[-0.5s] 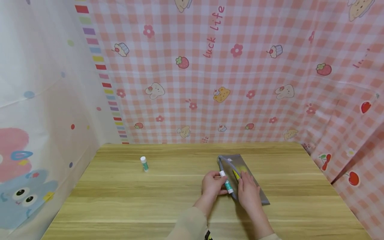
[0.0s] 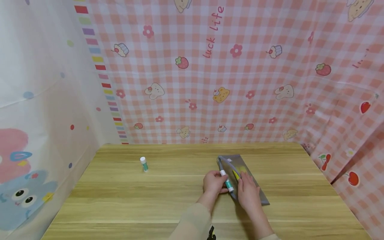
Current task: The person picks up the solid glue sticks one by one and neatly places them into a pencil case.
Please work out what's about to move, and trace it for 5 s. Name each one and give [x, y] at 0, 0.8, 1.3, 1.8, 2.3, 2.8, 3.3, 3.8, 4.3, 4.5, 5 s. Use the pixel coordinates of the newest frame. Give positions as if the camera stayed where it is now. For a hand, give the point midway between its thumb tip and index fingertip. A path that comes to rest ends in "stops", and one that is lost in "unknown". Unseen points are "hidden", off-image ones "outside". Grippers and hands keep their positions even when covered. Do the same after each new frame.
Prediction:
left hand: [224, 173] [224, 174] [224, 173] [225, 173] [223, 175] [216, 174] [206, 169] [193, 166] [178, 164] [173, 163] [161, 163]

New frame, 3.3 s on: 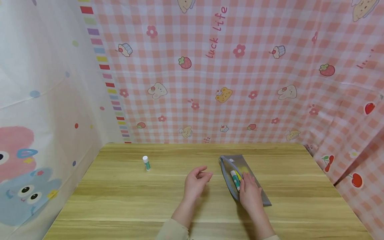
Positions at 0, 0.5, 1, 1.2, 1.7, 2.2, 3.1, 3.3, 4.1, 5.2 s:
left hand: [208, 168] [195, 166] [180, 163] [175, 163] [163, 162] [151, 163] [141, 160] [143, 159] [147, 157] [148, 160]

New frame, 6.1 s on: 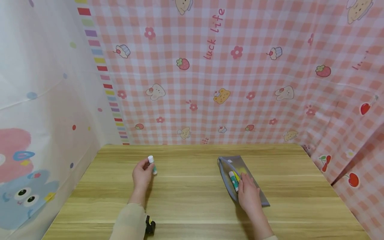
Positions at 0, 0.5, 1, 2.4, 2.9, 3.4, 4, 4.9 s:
green and white glue stick: [152, 165] [164, 166] [176, 168] [214, 178] [221, 180] [225, 181] [231, 183] [231, 182]
left hand: [153, 160] [164, 161] [176, 162] [212, 170] [219, 172] [223, 174] [225, 175] [220, 175]

